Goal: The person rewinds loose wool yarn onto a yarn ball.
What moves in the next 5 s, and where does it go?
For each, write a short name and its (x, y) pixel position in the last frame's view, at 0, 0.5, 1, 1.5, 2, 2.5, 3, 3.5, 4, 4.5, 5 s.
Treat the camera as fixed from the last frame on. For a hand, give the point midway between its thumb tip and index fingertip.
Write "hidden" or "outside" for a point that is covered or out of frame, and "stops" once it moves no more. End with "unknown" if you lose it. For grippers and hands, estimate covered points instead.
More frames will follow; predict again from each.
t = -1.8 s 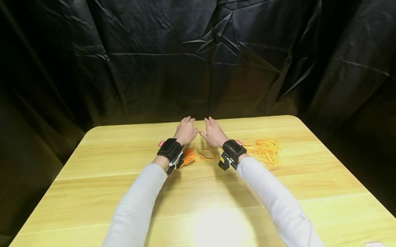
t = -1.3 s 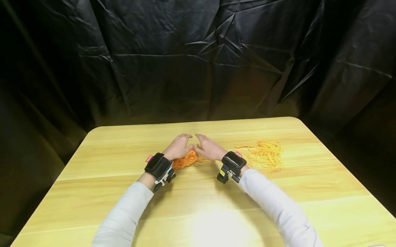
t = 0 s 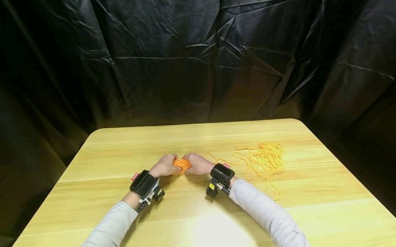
orange yarn ball: (182, 165) (193, 161) (204, 148) (211, 144) (206, 132) (208, 137) (208, 144) (210, 140) (206, 132) (203, 138) (206, 144)
left hand: (175, 168) (192, 162) (200, 149) (207, 144) (202, 131) (204, 135) (204, 141) (207, 138) (201, 129) (198, 135) (202, 140)
right hand: (179, 168) (190, 158) (201, 144) (210, 140) (210, 139) (203, 150) (208, 129) (213, 127) (201, 149) (201, 152) (211, 131)

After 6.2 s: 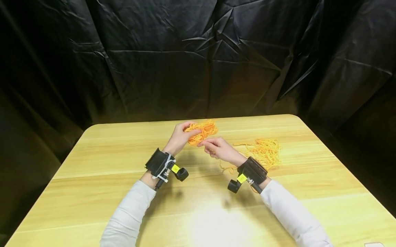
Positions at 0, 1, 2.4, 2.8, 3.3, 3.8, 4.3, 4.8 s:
orange yarn ball: (201, 132) (206, 143) (201, 133) (199, 136) (207, 141) (204, 134) (200, 129) (199, 134)
loose tangle of orange yarn: (265, 152) (260, 159) (266, 152) (270, 149) (264, 154) (266, 153) (266, 153) (269, 149)
left hand: (196, 128) (203, 140) (195, 129) (198, 130) (203, 137) (198, 130) (194, 125) (194, 129)
right hand: (196, 146) (206, 121) (196, 151) (200, 136) (206, 118) (203, 140) (196, 144) (199, 140)

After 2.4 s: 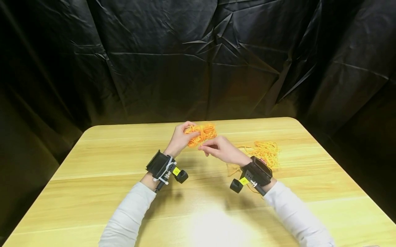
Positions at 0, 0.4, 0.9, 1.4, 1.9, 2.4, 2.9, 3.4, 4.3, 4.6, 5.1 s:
orange yarn ball: (200, 134) (199, 138) (207, 143) (204, 136) (200, 131) (198, 136) (204, 141) (206, 143) (200, 134) (200, 138) (207, 144)
loose tangle of orange yarn: (265, 154) (268, 151) (262, 156) (265, 155) (264, 155) (267, 151) (258, 157) (268, 153) (266, 152) (268, 151) (258, 160)
left hand: (195, 130) (198, 132) (202, 139) (198, 132) (194, 127) (194, 131) (200, 136) (203, 137) (195, 128) (198, 132) (203, 139)
right hand: (196, 152) (200, 138) (206, 120) (203, 142) (196, 146) (199, 142) (207, 115) (206, 127) (198, 144) (201, 135) (207, 112)

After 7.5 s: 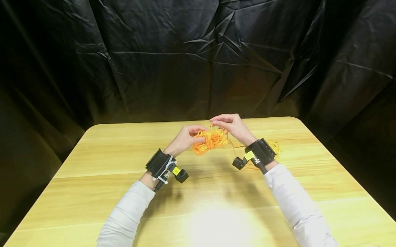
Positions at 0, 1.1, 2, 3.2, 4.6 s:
orange yarn ball: (209, 141) (203, 134) (206, 143) (202, 135) (208, 141)
left hand: (204, 136) (198, 130) (202, 139) (196, 130) (202, 137)
right hand: (208, 122) (200, 148) (204, 124) (197, 149) (209, 137)

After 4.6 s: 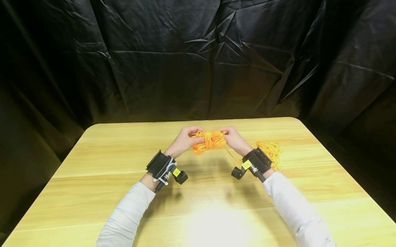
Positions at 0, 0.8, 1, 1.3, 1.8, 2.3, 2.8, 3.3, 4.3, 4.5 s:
orange yarn ball: (209, 141) (204, 135) (204, 138) (204, 142) (208, 146) (211, 140) (203, 132) (206, 135) (208, 146) (208, 143)
loose tangle of orange yarn: (269, 153) (266, 153) (267, 151) (270, 151) (265, 153) (268, 152) (266, 153) (266, 152) (253, 155) (244, 155)
left hand: (202, 137) (197, 132) (198, 133) (201, 136) (202, 142) (202, 137) (195, 131) (202, 135) (204, 144) (203, 138)
right hand: (209, 137) (200, 151) (201, 149) (202, 140) (206, 124) (212, 137) (203, 140) (206, 139) (210, 118) (204, 122)

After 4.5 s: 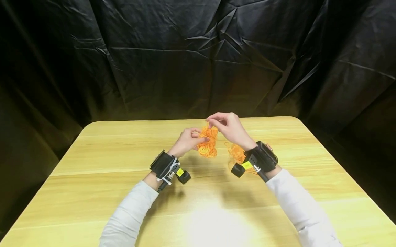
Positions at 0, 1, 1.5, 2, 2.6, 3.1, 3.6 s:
orange yarn ball: (208, 142) (202, 130) (203, 139) (204, 145) (202, 148) (191, 145) hidden
loose tangle of orange yarn: (244, 154) (239, 158) (234, 163) (235, 164) (234, 163) (236, 163) hidden
left hand: (203, 137) (195, 123) (199, 132) (201, 139) (200, 141) (188, 139) unknown
right hand: (204, 121) (199, 156) (210, 142) (207, 130) (207, 120) (236, 127) unknown

